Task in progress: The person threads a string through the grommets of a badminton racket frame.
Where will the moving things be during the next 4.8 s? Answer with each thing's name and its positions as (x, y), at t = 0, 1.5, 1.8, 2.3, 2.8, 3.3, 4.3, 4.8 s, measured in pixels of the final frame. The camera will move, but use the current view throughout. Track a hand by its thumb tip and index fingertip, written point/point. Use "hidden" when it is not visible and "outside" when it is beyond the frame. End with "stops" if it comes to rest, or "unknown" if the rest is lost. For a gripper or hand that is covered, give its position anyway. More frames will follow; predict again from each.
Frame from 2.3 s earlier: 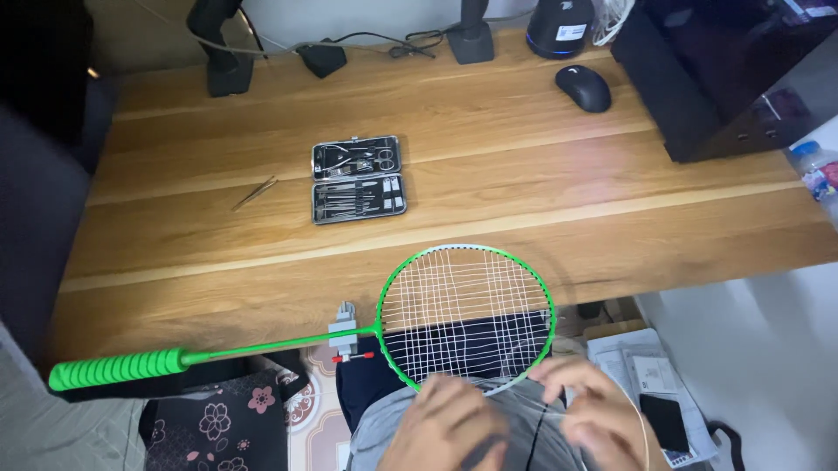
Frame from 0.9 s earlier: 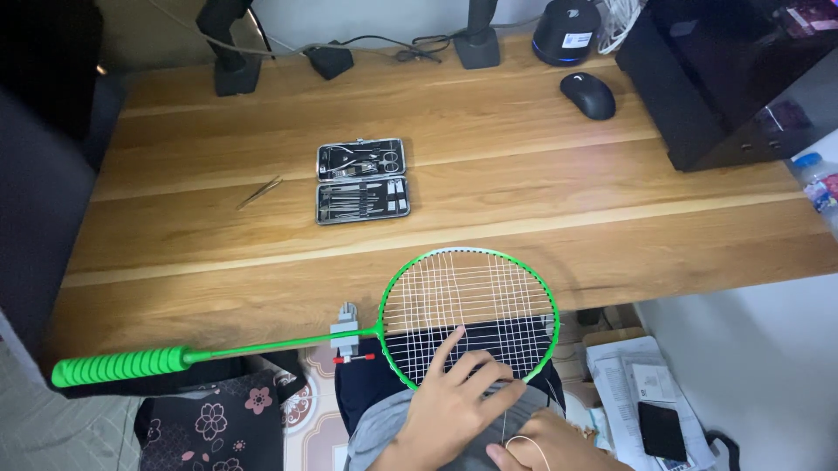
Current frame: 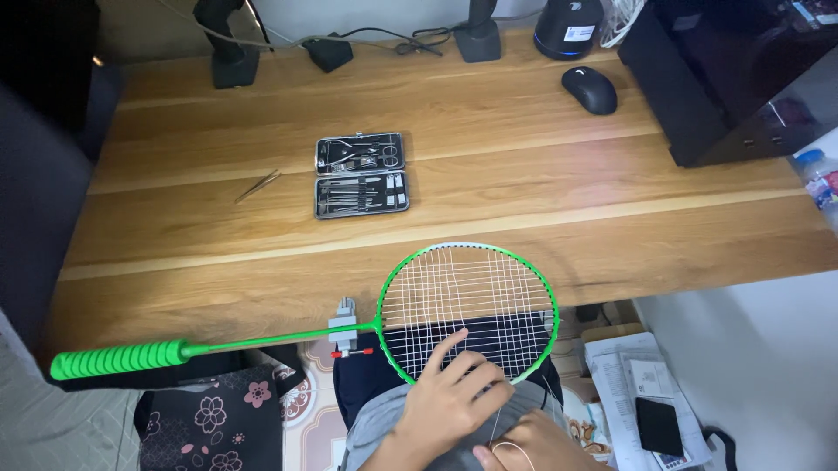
white racket string: (503, 441) (553, 417) (534, 418) (516, 414) (514, 411) (526, 414) (523, 418) (515, 407)
left hand: (495, 398)/(503, 390) (533, 445)/(507, 447) (511, 398)/(484, 438) (512, 401)/(487, 442) (516, 416)/(480, 448) (525, 435)/(478, 458) (523, 428)/(482, 448) (519, 420)/(482, 433)
right hand: (482, 460)/(518, 460) (549, 361)/(536, 387) (557, 333)/(550, 362) (557, 329)/(550, 357) (555, 331)/(548, 358) (554, 331)/(556, 358) (553, 329)/(544, 352) (552, 328)/(543, 350)

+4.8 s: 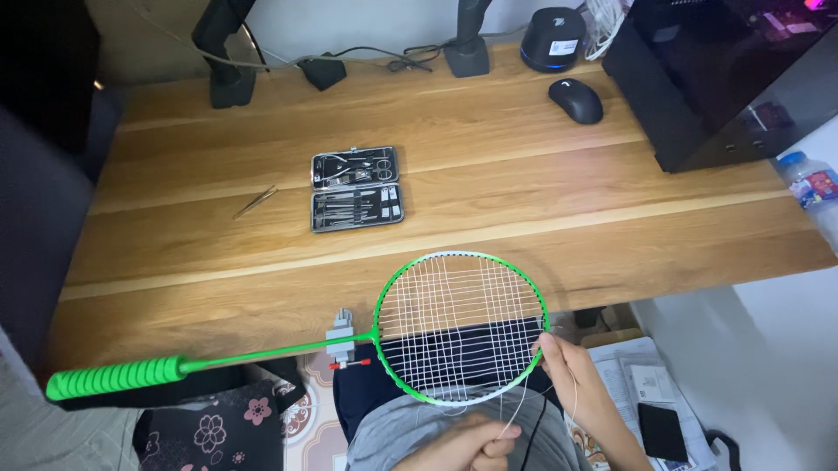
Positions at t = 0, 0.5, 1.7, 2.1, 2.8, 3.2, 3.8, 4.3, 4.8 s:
white racket string: (511, 419) (485, 406) (555, 437) (528, 419) (554, 422) (562, 426) (524, 434) (490, 431) (475, 421)
left hand: (514, 432)/(479, 447) (508, 419)/(487, 444) outside (411, 454)/(393, 460) (309, 453)/(320, 469) outside outside outside outside
right hand: (545, 339)/(537, 361) (538, 340)/(534, 335) (671, 317)/(658, 362) (823, 322)/(801, 366) outside outside/(826, 373) (673, 345)/(668, 344) (525, 426)/(495, 407) (525, 425)/(524, 426)

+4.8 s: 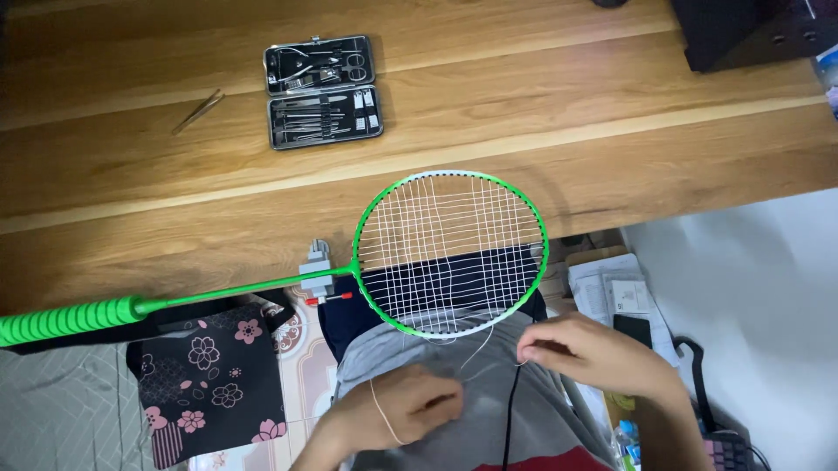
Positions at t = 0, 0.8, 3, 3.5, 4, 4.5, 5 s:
white racket string: (474, 356) (485, 365) (495, 353) (494, 355) (502, 346) (499, 354) (500, 334)
left hand: (462, 410)/(456, 412) (346, 361)/(353, 357) unknown
right hand: (526, 359)/(524, 358) (528, 334)/(516, 320) (527, 336)/(528, 323) (527, 336)/(528, 323) (531, 329)/(526, 321) (523, 341)/(516, 336) (508, 349)/(517, 340)

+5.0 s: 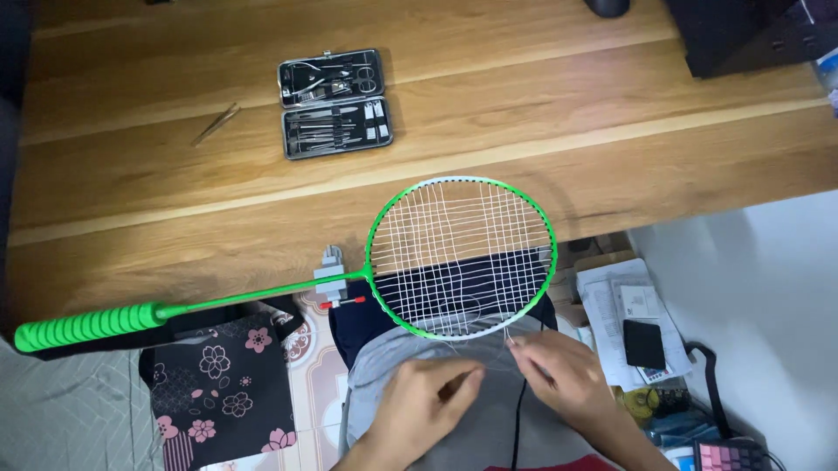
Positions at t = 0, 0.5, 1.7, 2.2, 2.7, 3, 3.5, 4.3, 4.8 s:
white racket string: (504, 343) (505, 343) (502, 343) (503, 338) (503, 334) (507, 344) (513, 352) stops
left hand: (481, 382)/(478, 372) (498, 370)/(506, 357) (486, 355)/(497, 332) (483, 351)/(497, 331) (479, 352)/(497, 330) (480, 350)/(495, 329) (476, 349)/(495, 332) (470, 346)/(488, 334) (470, 346)/(488, 333)
right hand: (513, 357)/(521, 348) (508, 357)/(525, 352) (507, 345)/(525, 324) (505, 340)/(513, 329) (502, 333)/(507, 324) (502, 317)/(504, 309) stops

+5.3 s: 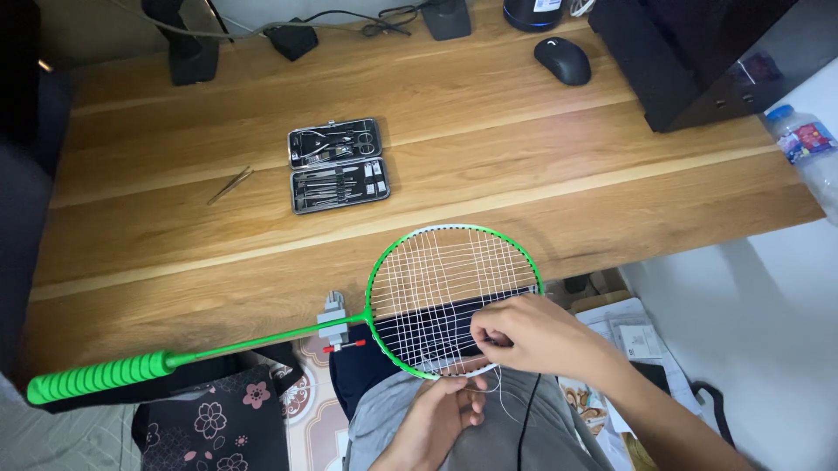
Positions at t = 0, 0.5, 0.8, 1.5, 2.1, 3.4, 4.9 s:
white racket string: (498, 382) (492, 377) (492, 378) (495, 374) (493, 374) (492, 367) (489, 365)
left hand: (461, 379)/(484, 365) (454, 368)/(483, 361) (456, 369)/(485, 360) (454, 366)/(481, 359) (454, 366)/(483, 363) (446, 364)/(480, 342) (456, 373)/(481, 350)
right hand: (486, 350)/(495, 344) (486, 341)/(485, 337) (486, 343)/(483, 336) (485, 343)/(493, 341) (481, 344)/(491, 333) (485, 342)/(486, 335) (477, 323)/(487, 314)

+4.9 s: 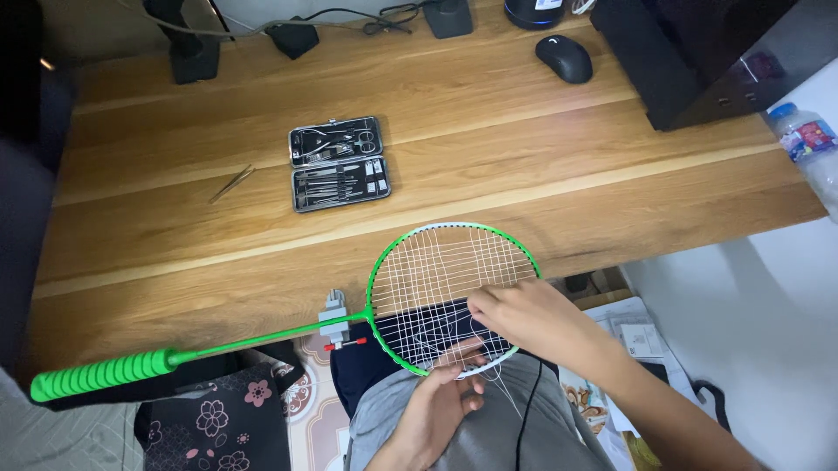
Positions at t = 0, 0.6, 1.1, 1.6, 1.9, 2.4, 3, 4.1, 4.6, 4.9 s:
white racket string: (490, 360) (487, 356) (487, 355) (481, 348) (481, 349) (476, 344) stops
left hand: (457, 367)/(482, 345) (458, 368)/(481, 347) (456, 367)/(480, 346) (455, 359)/(472, 325) (452, 354)/(470, 320) stops
right hand: (478, 319)/(488, 310) (481, 319)/(487, 310) (482, 318)/(482, 300) (482, 320)/(482, 307) (483, 320)/(485, 309) (482, 322)/(484, 312) (478, 320)/(480, 310) (477, 322)/(472, 313) (473, 312)/(477, 307) (471, 312)/(476, 304)

